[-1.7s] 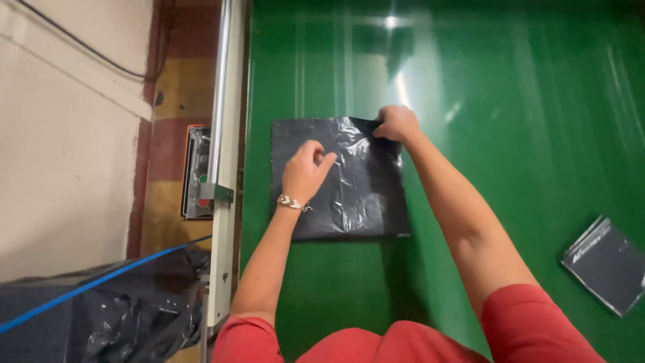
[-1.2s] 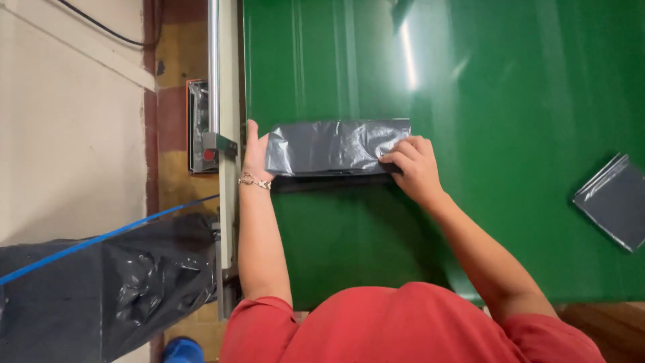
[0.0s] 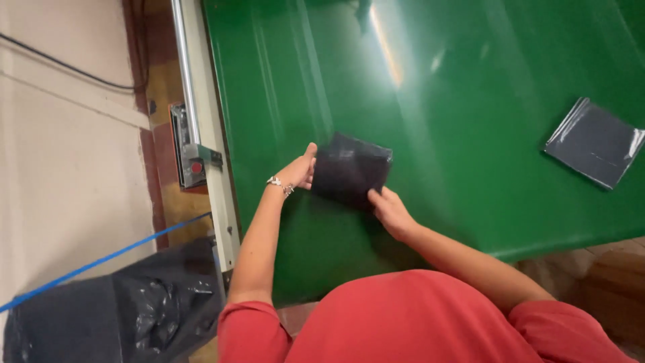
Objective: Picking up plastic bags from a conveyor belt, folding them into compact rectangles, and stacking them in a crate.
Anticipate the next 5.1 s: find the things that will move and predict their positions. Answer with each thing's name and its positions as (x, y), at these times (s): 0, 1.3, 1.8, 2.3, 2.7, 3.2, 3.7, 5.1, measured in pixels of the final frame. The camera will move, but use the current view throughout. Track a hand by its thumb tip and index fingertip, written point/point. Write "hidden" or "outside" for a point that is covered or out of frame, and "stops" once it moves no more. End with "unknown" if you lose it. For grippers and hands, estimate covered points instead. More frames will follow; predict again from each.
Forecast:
black plastic bag: (350, 171) (558, 139) (556, 135) outside outside outside outside outside
black plastic bag: (594, 142) (589, 142) (593, 140) outside outside hidden hidden hidden
left hand: (314, 145)/(316, 171) (577, 118)/(556, 119) (563, 123)/(551, 115) outside outside outside outside outside
right hand: (371, 190)/(365, 196) (606, 144)/(639, 123) (629, 153)/outside outside outside outside outside outside

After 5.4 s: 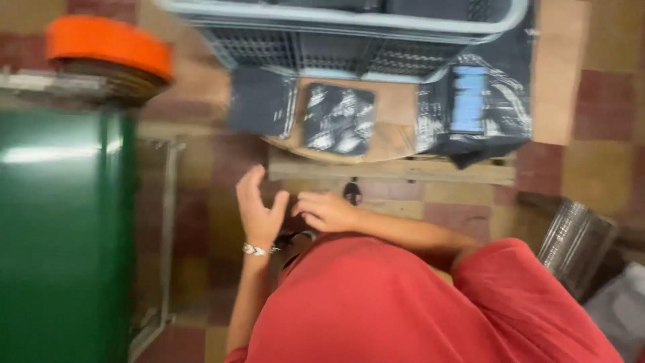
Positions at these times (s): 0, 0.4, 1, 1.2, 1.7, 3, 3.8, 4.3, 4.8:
black plastic bag: hidden outside outside outside outside outside outside outside (15, 217)
left hand: (284, 192)/(261, 169) (195, 290)/(164, 284) (125, 281)/(76, 285) (103, 268)/(62, 272) (51, 302)/(31, 304) outside outside (22, 279)/outside outside/(48, 233)
right hand: (301, 215)/(298, 216) (169, 258)/(162, 256) (77, 176)/(82, 148) (71, 169)/(79, 154) (16, 192)/(6, 183) outside outside outside (58, 241)/(72, 242)

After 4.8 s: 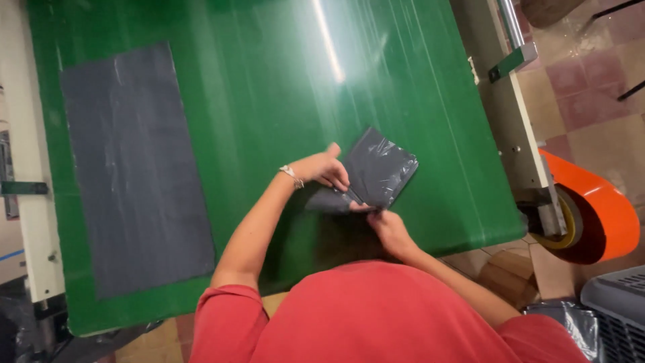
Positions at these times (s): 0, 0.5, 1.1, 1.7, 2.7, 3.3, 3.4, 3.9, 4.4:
black plastic bag: (137, 169) (137, 169) (145, 168) (140, 164) (150, 186) (175, 156) (162, 157) (169, 160) (190, 165)
left hand: (338, 146)/(348, 182) (349, 157)/(340, 151) (184, 284)/(158, 266) (161, 269)/(151, 265) (65, 280)/(63, 274) (60, 168)/(64, 167) (74, 199)/(76, 197) (110, 221)/(87, 217) (153, 183)/(141, 162)
right hand: (361, 213)/(359, 219) (402, 190)/(402, 183) (205, 272)/(184, 246) (183, 273)/(167, 243) (216, 232)/(210, 221) (176, 129)/(197, 114) (182, 165)/(197, 143) (208, 187)/(213, 163) (186, 118)/(189, 92)

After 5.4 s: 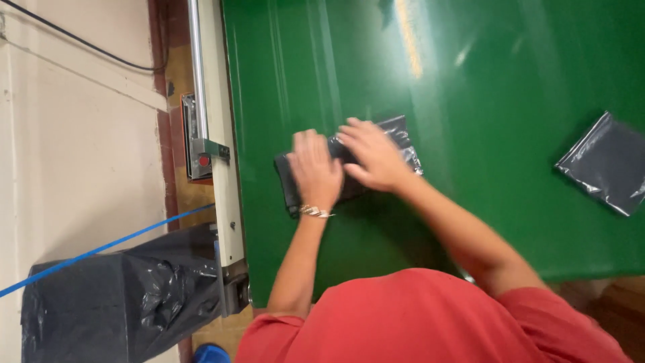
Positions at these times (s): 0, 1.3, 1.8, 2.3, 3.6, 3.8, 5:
black plastic bag: (348, 164) (386, 183) (491, 184) (622, 157) outside outside outside
left hand: (338, 161)/(321, 136) (366, 182)/(349, 183) (486, 188)/(477, 183) (610, 136)/(590, 133) outside outside outside
right hand: (343, 167)/(340, 137) (395, 189)/(390, 194) (495, 197)/(509, 181) outside outside outside outside

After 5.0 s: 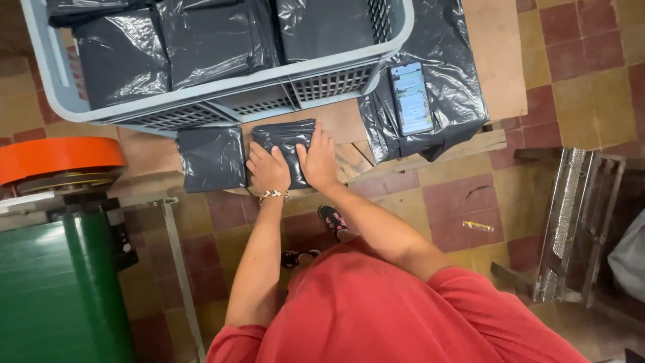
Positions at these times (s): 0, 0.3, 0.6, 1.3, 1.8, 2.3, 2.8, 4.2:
left hand: (274, 148)/(251, 143) (272, 149)/(250, 144) (272, 150)/(250, 144) (271, 146)/(251, 144) (246, 237)/(237, 233) (236, 285)/(227, 278) (214, 320)/(203, 313) (318, 257)/(309, 253)
right hand: (297, 144)/(319, 120) (296, 145)/(317, 122) (296, 145)/(317, 122) (296, 143)/(317, 122) (364, 204)/(366, 202) (264, 255)/(262, 257) (235, 287)/(235, 288) (440, 129)/(425, 117)

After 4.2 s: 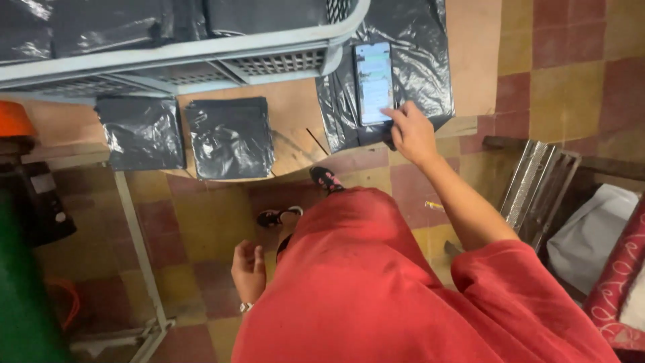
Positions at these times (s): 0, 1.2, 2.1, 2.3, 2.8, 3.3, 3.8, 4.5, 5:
left hand: (259, 249)/(251, 243) (268, 249)/(260, 244) (263, 253)/(256, 246) (241, 259)/(232, 252) (57, 352)/outside (25, 362)/outside outside outside outside
right hand: (399, 124)/(384, 109) (398, 93)/(384, 89) (395, 90)/(388, 83) (339, 164)/(348, 164) outside outside outside outside outside

